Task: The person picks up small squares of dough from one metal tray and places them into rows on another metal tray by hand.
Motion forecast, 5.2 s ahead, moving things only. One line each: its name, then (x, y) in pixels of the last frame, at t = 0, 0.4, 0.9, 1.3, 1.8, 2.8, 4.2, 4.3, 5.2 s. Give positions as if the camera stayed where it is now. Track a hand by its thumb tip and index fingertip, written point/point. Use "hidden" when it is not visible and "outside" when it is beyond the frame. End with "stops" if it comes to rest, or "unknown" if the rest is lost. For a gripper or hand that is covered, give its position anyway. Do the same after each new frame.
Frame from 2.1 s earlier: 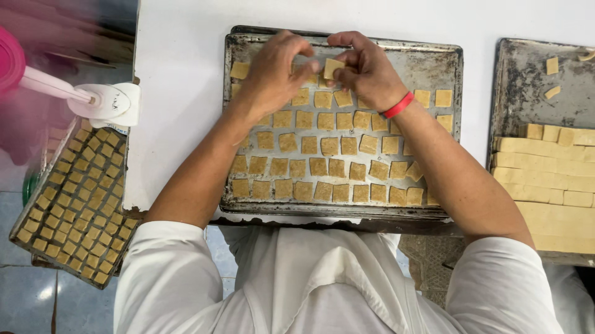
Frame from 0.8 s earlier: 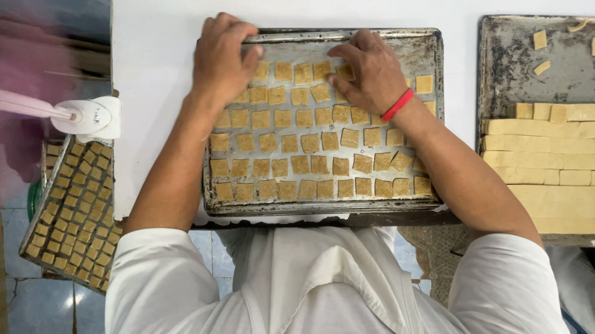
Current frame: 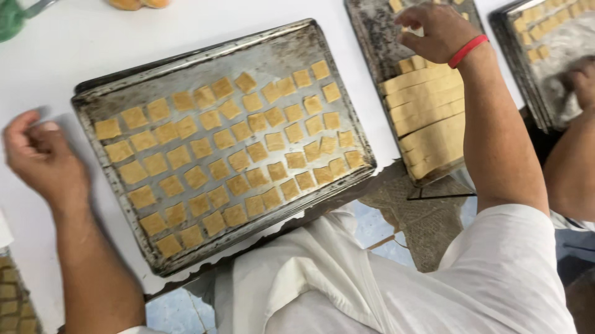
dough square: hidden hidden (383, 48) (233, 69) (210, 56) (245, 68) stops
dough square: hidden (428, 60) (386, 48) (239, 66) (248, 51) (266, 63) stops
dough square: hidden hidden hidden hidden hidden (407, 54) (284, 54) stops
left hand: (52, 126)/(41, 116) (59, 140)/(49, 125) (55, 131)/(45, 118) (121, 99)/(118, 95) (215, 58)/(207, 68) (177, 80)/(168, 64) (160, 99)/(151, 84) (158, 99)/(149, 83) (169, 108)/(159, 90)
right hand: (400, 36)/(398, 21) (431, 60)/(422, 50) (388, 47)/(391, 39) (246, 59)/(246, 56) (255, 46)/(257, 45) (399, 46)/(393, 42) (308, 82)/(305, 63) (319, 72)/(315, 51) (374, 26)/(375, 22)

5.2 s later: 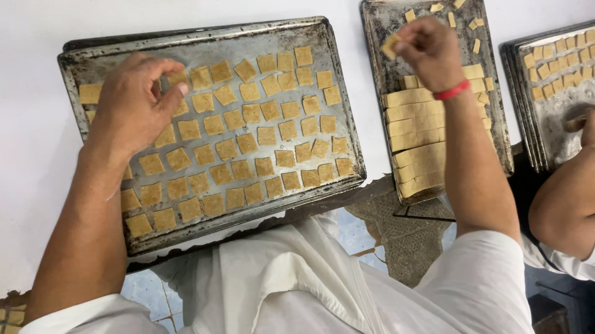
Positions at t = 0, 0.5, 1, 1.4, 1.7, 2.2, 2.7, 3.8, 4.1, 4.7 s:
dough square: (391, 45) (321, 56) stops
dough square: hidden hidden (433, 83) (429, 73) (273, 22) (59, 71) (66, 73) (33, 61) stops
dough square: hidden hidden hidden (432, 73) (278, 24) (71, 68) (83, 68) (122, 57) stops
left hand: (186, 90)/(179, 71) (131, 95)/(123, 77) unknown
right hand: (398, 46)/(399, 42) (382, 42)/(377, 33) (441, 83)/(437, 78) (437, 64)/(441, 63) (301, 16)/(304, 13) (113, 60)/(106, 49) (131, 67)/(130, 55) (331, 42)/(328, 30) (429, 73)/(419, 66) (409, 86)/(402, 78)

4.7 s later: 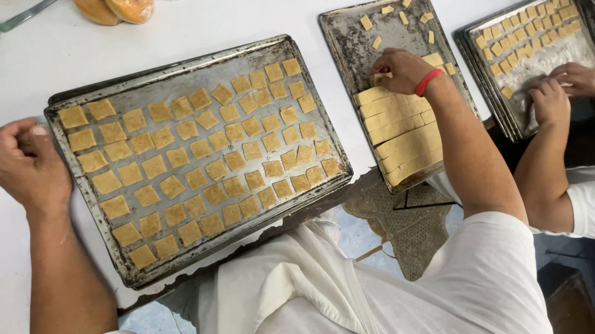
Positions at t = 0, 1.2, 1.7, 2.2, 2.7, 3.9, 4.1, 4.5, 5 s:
dough square: hidden (167, 77) (129, 77) hidden hidden (105, 102) stops
dough square: hidden (166, 78) (129, 77) (114, 106) hidden hidden hidden hidden (128, 94)
dough square: hidden (172, 76) (173, 87) (153, 87) (141, 88) hidden hidden hidden hidden
dough square: hidden (174, 76) (173, 87) (155, 86) (157, 82) hidden hidden hidden hidden
dough square: hidden hidden hidden hidden hidden (194, 75) (215, 77) (217, 77) (220, 76)
left hand: (41, 140)/(37, 134) (157, 79)/(161, 84) (118, 75)/(125, 88) (103, 103)/(99, 114) (132, 93)/(128, 99) (186, 73)/(180, 75) (168, 77)/(168, 80) (179, 83)/(172, 69) (205, 80)/(206, 81)
right hand: (380, 80)/(373, 73) (174, 67)/(157, 57) (151, 69)/(144, 68) (152, 77)/(159, 86) (156, 76)/(166, 82) (201, 74)/(167, 33) (212, 83)/(205, 65) (221, 63)/(222, 58) (230, 61)/(228, 65)

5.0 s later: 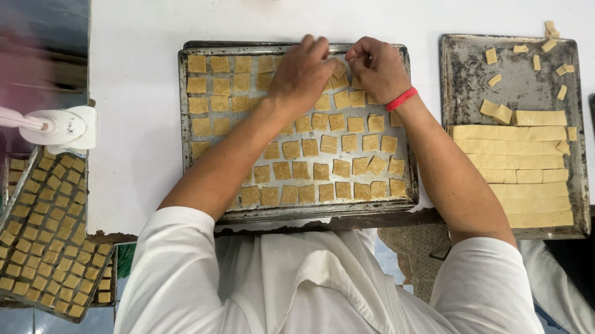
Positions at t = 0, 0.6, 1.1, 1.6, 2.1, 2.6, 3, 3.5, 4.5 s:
dough square: (340, 69) (339, 52) (340, 56) (341, 60) stops
dough square: hidden (346, 52) hidden hidden hidden (354, 62) (379, 56) stops
dough square: hidden hidden hidden hidden hidden (504, 112) (504, 112) (499, 105) (381, 49)
left hand: (326, 69)/(326, 70) (334, 49)/(330, 58) (323, 52)/(319, 55) (323, 66)/(319, 55) (323, 78)/(317, 67) (311, 82)/(305, 71) (322, 81)/(318, 71) (330, 84)/(328, 72) (340, 90)/(338, 77)
right hand: (355, 57)/(351, 61) (343, 50)/(343, 55) (348, 50)/(350, 49) (345, 61)/(344, 51) (355, 75)/(347, 59) (363, 56)/(352, 35) (472, 76)/(471, 66) (489, 109)/(495, 101) (390, 52)/(389, 50)

